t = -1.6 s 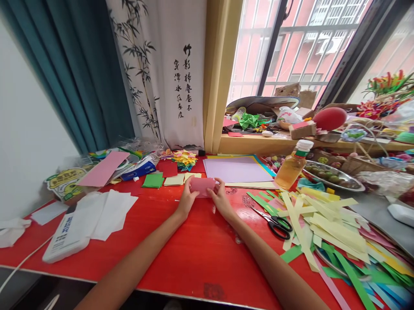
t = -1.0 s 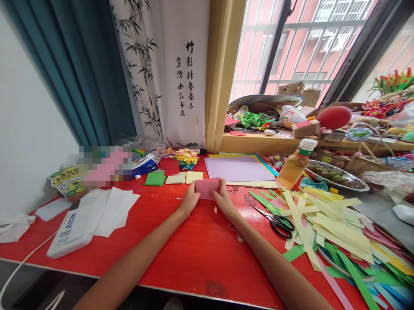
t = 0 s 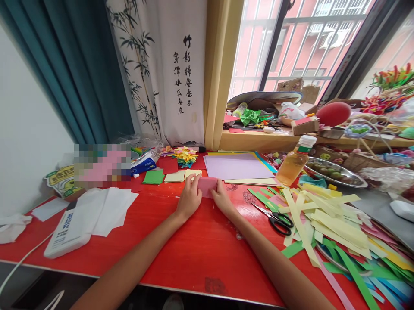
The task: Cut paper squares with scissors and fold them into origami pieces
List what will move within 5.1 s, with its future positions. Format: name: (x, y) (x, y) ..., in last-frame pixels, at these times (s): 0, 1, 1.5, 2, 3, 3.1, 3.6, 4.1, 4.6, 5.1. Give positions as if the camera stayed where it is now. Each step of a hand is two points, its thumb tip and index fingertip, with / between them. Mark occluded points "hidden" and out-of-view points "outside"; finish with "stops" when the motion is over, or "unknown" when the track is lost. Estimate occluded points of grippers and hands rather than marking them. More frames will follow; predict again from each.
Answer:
left hand: (199, 190)/(203, 174) (173, 165)/(171, 160) (170, 156)/(169, 152) (165, 163)/(166, 158) (152, 181)/(159, 177) (153, 181)/(159, 176) (155, 184)/(160, 176) (157, 181)/(159, 177) (167, 176)/(163, 174) (200, 187)/(199, 178)

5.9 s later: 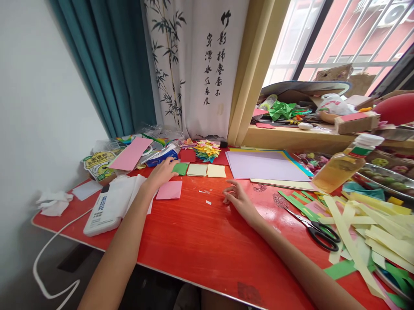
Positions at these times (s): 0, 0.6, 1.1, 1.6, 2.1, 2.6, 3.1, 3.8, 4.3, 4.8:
green paper squares: (180, 169) (181, 169) (180, 171) (179, 170) (180, 168) (181, 169) (182, 168) (184, 168) (182, 167) (223, 185)
left hand: (177, 173)/(179, 161) (174, 169)/(178, 166) (179, 175)/(181, 168) (177, 173)/(181, 168) (172, 168)/(175, 162) (180, 173)/(180, 165) (179, 172)/(180, 165) (180, 173)/(181, 167) (177, 169)/(178, 167) (215, 180)/(215, 175)
right hand: (226, 192)/(226, 182) (225, 193)/(224, 185) (224, 193)/(224, 185) (224, 194)/(223, 185) (224, 194)/(222, 187) (224, 195)/(221, 189) (224, 195)/(221, 189) (225, 195)/(222, 188) (224, 196)/(221, 190) (227, 189)/(226, 184)

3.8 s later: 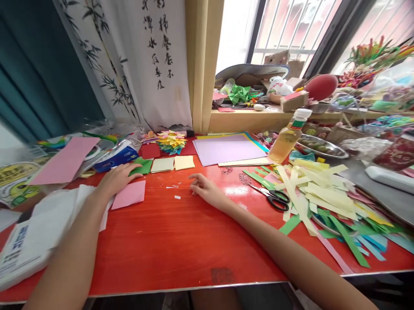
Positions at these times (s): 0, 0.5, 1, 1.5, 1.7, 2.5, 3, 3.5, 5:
green paper squares: (142, 166) (140, 166) (186, 177) (189, 175) (190, 174) (189, 174) (188, 176) (185, 179) (188, 177)
left hand: (141, 173)/(142, 166) (135, 169)/(137, 167) (179, 174)/(179, 168) (182, 176)/(179, 165) (178, 173)/(177, 168) (178, 171)/(180, 169) (178, 173)/(176, 178) (178, 173)/(171, 180) (177, 172)/(178, 170)
right hand: (191, 186)/(188, 180) (191, 188)/(188, 182) (191, 181)/(191, 175) (198, 175)/(201, 173) (202, 173)/(204, 171) (200, 174)/(201, 172) stops

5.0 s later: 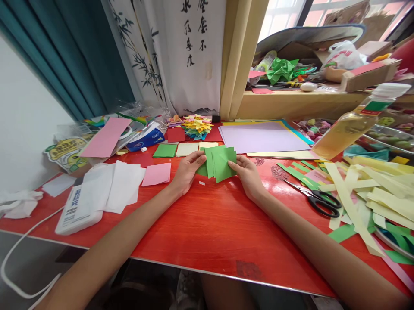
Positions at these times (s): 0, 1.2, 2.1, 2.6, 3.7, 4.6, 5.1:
green paper squares: (217, 163) (217, 161) (220, 162) (215, 171) (223, 161) stops
left hand: (206, 156)/(206, 154) (202, 159)/(204, 149) (212, 162)/(213, 153) (195, 159)/(202, 153) (189, 149)/(197, 147) (189, 148)/(191, 146) (189, 147)/(189, 146)
right hand: (230, 161)/(228, 159) (232, 160)/(232, 158) (229, 161)/(233, 156) (219, 170)/(216, 163) (228, 163)/(227, 157) stops

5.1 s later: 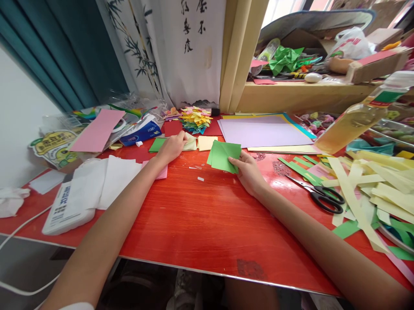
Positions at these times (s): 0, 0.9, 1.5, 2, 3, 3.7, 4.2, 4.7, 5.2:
green paper squares: (224, 156) (213, 171) (216, 177) (216, 177) (216, 177) (216, 177) (205, 176) (210, 166) (218, 148)
pale yellow-green paper squares: (189, 141) (184, 127) (223, 156) (224, 157) (225, 155) (224, 156) (217, 172) (221, 166) (226, 159)
left hand: (187, 141)/(187, 140) (179, 123)/(177, 124) (225, 170)/(228, 143) (225, 173)/(230, 147) (202, 141)/(205, 135) (190, 142)/(190, 140) (214, 158)/(206, 164) (217, 164)/(212, 161) (217, 163)/(220, 143)
right hand: (229, 157)/(227, 151) (220, 166)/(222, 151) (227, 157)/(222, 150) (227, 157)/(222, 151) (230, 158)/(226, 151) (229, 157)/(224, 151) (226, 168)/(234, 175) (224, 163)/(229, 149) (230, 158)/(230, 152)

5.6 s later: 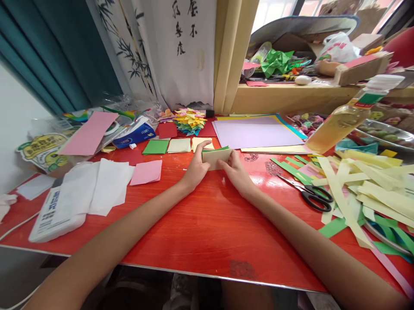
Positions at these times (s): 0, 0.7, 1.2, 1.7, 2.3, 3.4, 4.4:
green paper squares: (219, 149) (216, 147) (218, 150) hidden hidden hidden (215, 175)
left hand: (209, 165)/(212, 141) (208, 165)/(220, 145) (209, 166)/(215, 143) (210, 164)/(213, 145) (210, 162)/(213, 142) (218, 183)/(223, 153) (216, 171)/(217, 147)
right hand: (220, 160)/(221, 153) (224, 158)/(223, 142) (223, 159)/(228, 145) (219, 163)/(224, 147) (225, 163)/(222, 154) (221, 160)/(216, 156) (227, 151)/(215, 157)

